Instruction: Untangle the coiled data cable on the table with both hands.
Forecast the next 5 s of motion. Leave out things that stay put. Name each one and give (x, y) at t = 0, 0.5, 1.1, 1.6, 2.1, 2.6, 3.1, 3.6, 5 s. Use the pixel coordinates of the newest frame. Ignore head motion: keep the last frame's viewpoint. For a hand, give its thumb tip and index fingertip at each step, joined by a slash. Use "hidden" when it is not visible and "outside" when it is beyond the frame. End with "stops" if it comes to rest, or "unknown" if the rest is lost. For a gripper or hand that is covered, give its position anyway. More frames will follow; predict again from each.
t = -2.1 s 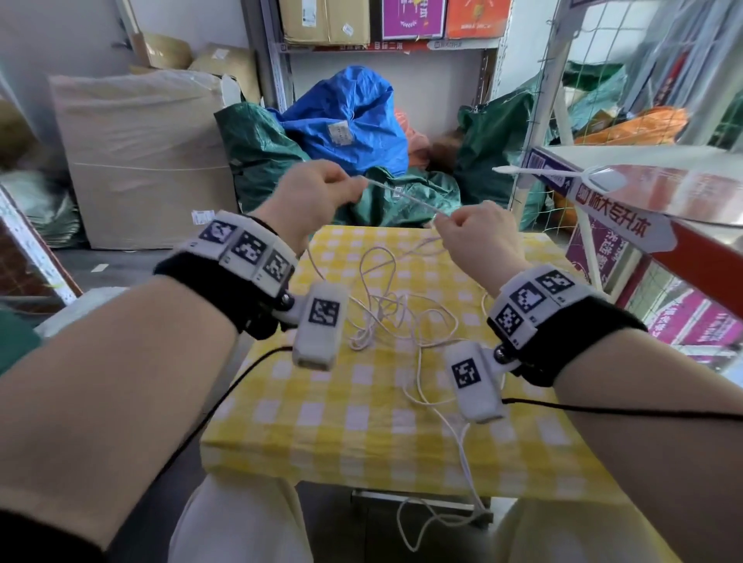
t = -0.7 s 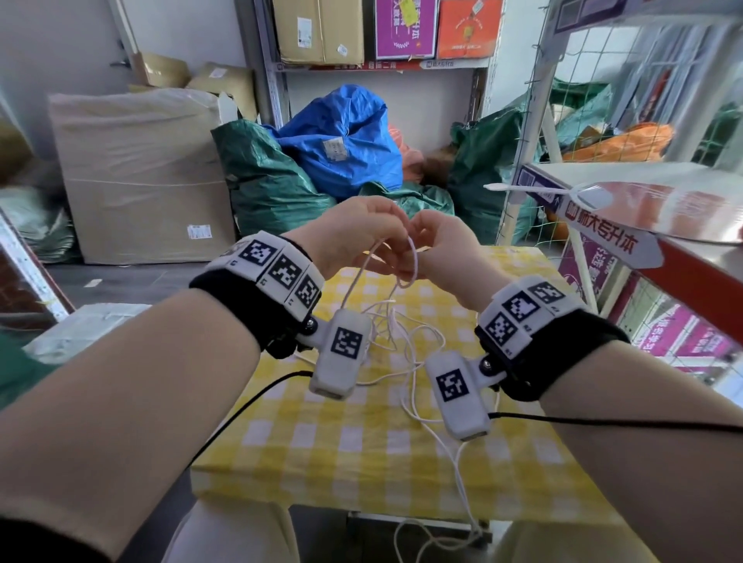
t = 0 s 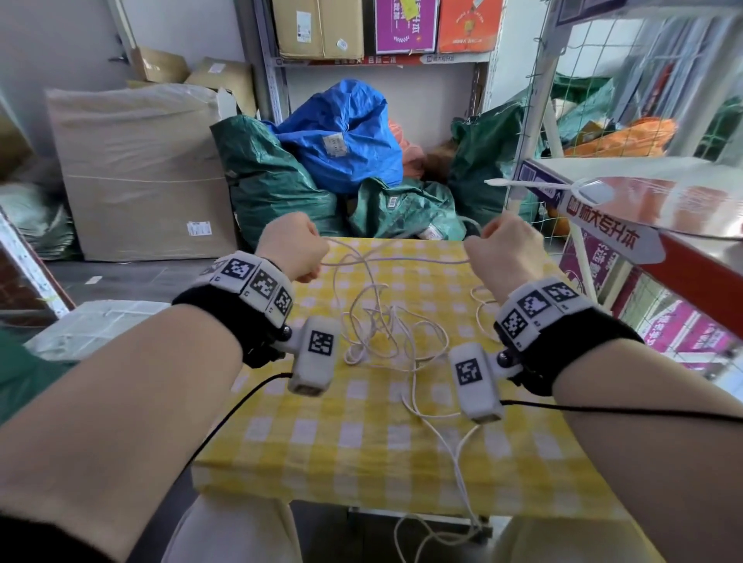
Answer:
white data cable: (389, 316) (390, 329) (387, 324) (392, 317) (419, 316) (426, 327) (428, 343) (424, 331) (402, 308)
left hand: (313, 246)/(316, 254) (348, 251)/(363, 264) (324, 288)/(349, 267) (394, 193)/(407, 218) (329, 183)/(322, 215) (267, 244)/(257, 259) (399, 308)/(417, 298) (336, 226)/(327, 246) (375, 212)/(383, 224)
right hand: (479, 238)/(484, 236) (416, 296)/(420, 246) (443, 211)/(429, 245) (384, 265)/(373, 250) (431, 299)/(433, 302) (443, 310)/(440, 312) (416, 312)/(421, 318) (436, 325)/(432, 323) (384, 235)/(389, 212)

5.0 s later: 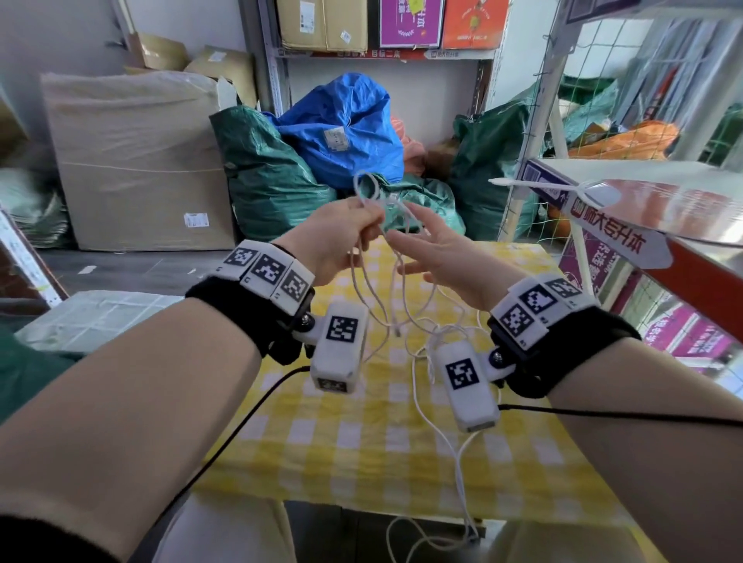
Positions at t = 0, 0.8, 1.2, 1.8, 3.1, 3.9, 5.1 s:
white data cable: (404, 308) (406, 343) (418, 321) (422, 326) (410, 311) (399, 314) (407, 359)
left hand: (379, 209)/(387, 221) (388, 260)/(378, 272) (409, 260)/(420, 264) (422, 236)/(431, 257) (409, 277)/(420, 266) (381, 264)/(383, 271) (426, 318)/(421, 317)
right hand: (388, 233)/(393, 209) (423, 300)/(410, 297) (407, 271)/(402, 247) (421, 249)/(404, 205) (423, 286)/(413, 261) (452, 271)/(461, 287) (418, 323)/(426, 303)

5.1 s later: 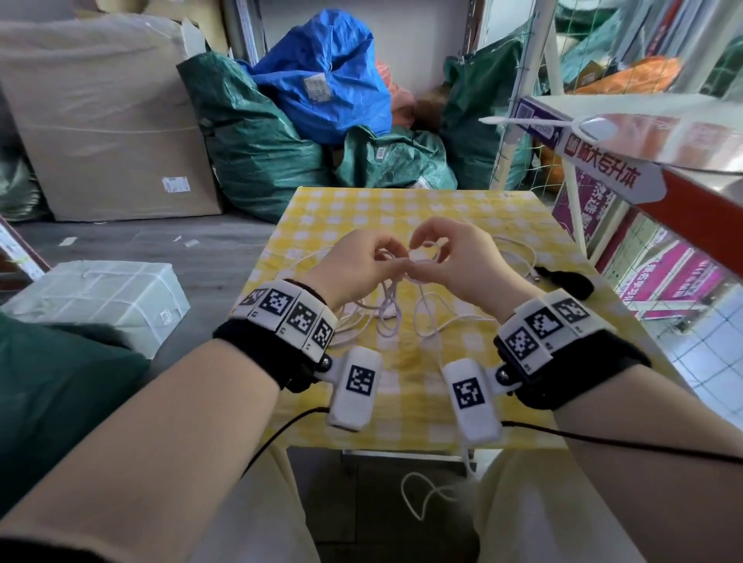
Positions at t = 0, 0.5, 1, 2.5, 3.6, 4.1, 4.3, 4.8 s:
white data cable: (395, 304) (386, 285) (376, 268) (377, 266) (360, 270) (383, 266) (376, 259) (377, 262)
left hand: (414, 262)/(408, 261) (367, 254)/(366, 256) (331, 243)/(331, 242) (325, 230)/(318, 242) (267, 204)/(264, 218) (381, 207)/(370, 218) (331, 198)/(318, 218) (303, 201)/(296, 223)
right hand: (405, 268)/(412, 247) (416, 215)/(422, 238) (467, 254)/(483, 248) (497, 255)/(503, 259) (518, 249)/(511, 263) (385, 201)/(391, 218) (450, 191)/(449, 205) (457, 245)/(480, 218)

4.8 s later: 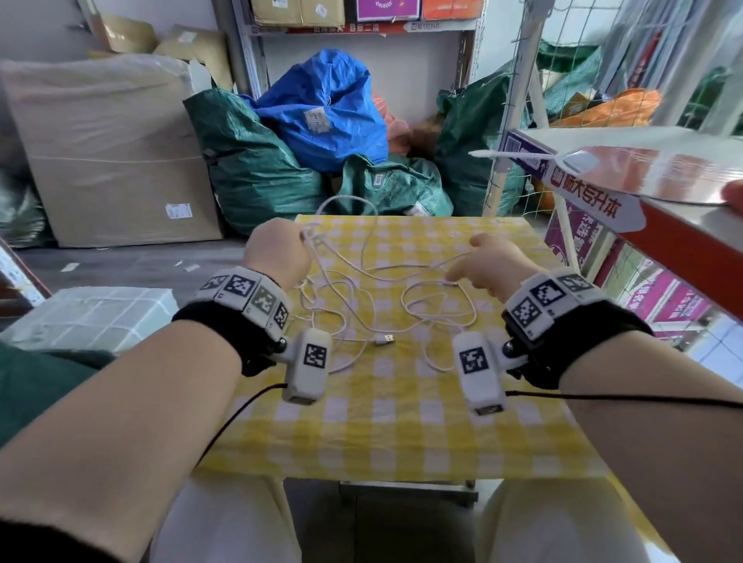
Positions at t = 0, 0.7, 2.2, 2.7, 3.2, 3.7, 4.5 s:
white data cable: (371, 290) (374, 294) (374, 311) (375, 307) (369, 319) (382, 299) (378, 309)
left hand: (300, 233)/(294, 253) (311, 240)/(303, 258) (296, 250)/(286, 260) (353, 228)/(339, 239) (273, 249)/(261, 265) (386, 250)/(384, 242) (355, 250)/(361, 242)
right hand: (449, 273)/(470, 247) (448, 255)/(450, 265) (510, 233)/(505, 229) (424, 226)/(419, 249) (512, 242)/(517, 245) (397, 254)/(397, 254) (443, 245)/(451, 239)

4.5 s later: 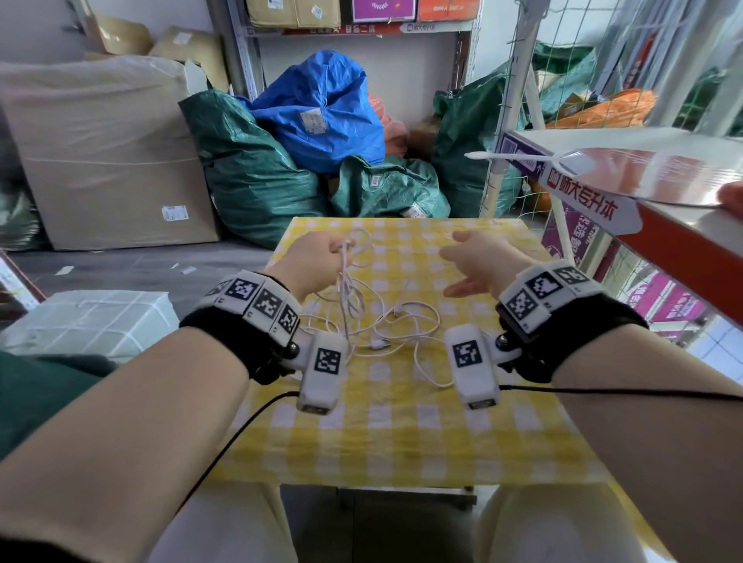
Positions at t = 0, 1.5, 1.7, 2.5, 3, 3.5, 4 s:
white data cable: (374, 313) (380, 302) (383, 302) (387, 302) (389, 302) (382, 299) (378, 301)
left hand: (351, 254)/(357, 245) (333, 279)/(323, 252) (393, 265)/(389, 216) (377, 243)/(389, 270) (358, 258)/(362, 280) (357, 256)/(370, 260) (384, 243)/(397, 244)
right hand: (439, 248)/(447, 241) (425, 237)/(421, 251) (414, 236)/(412, 250) (390, 260)/(401, 262) (437, 240)/(446, 245) (393, 264)/(388, 270) (377, 239)/(375, 247)

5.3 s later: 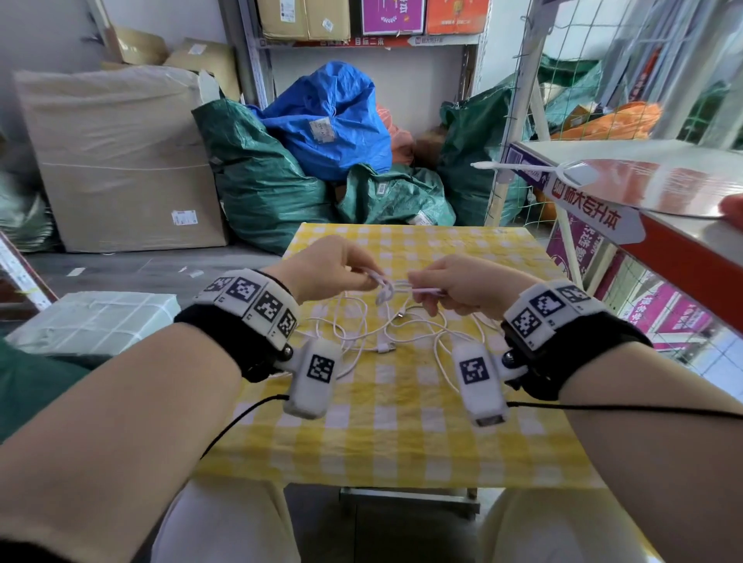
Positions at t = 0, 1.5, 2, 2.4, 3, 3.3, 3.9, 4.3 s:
white data cable: (389, 316) (367, 316) (383, 320) (397, 328) (392, 328) (381, 330) (360, 332) (353, 332)
left hand: (375, 286)/(387, 283) (219, 262)/(218, 267) (317, 267)/(321, 262) (385, 304)/(385, 285) (364, 314)/(365, 325) (348, 312)/(337, 322) (302, 319)/(295, 326) (297, 343)/(293, 339)
right hand: (404, 275)/(417, 303) (529, 259)/(526, 266) (479, 266)/(482, 279) (429, 287)/(422, 300) (472, 304)/(479, 313) (440, 281)/(451, 270) (384, 372)/(379, 359) (364, 377)/(341, 329)

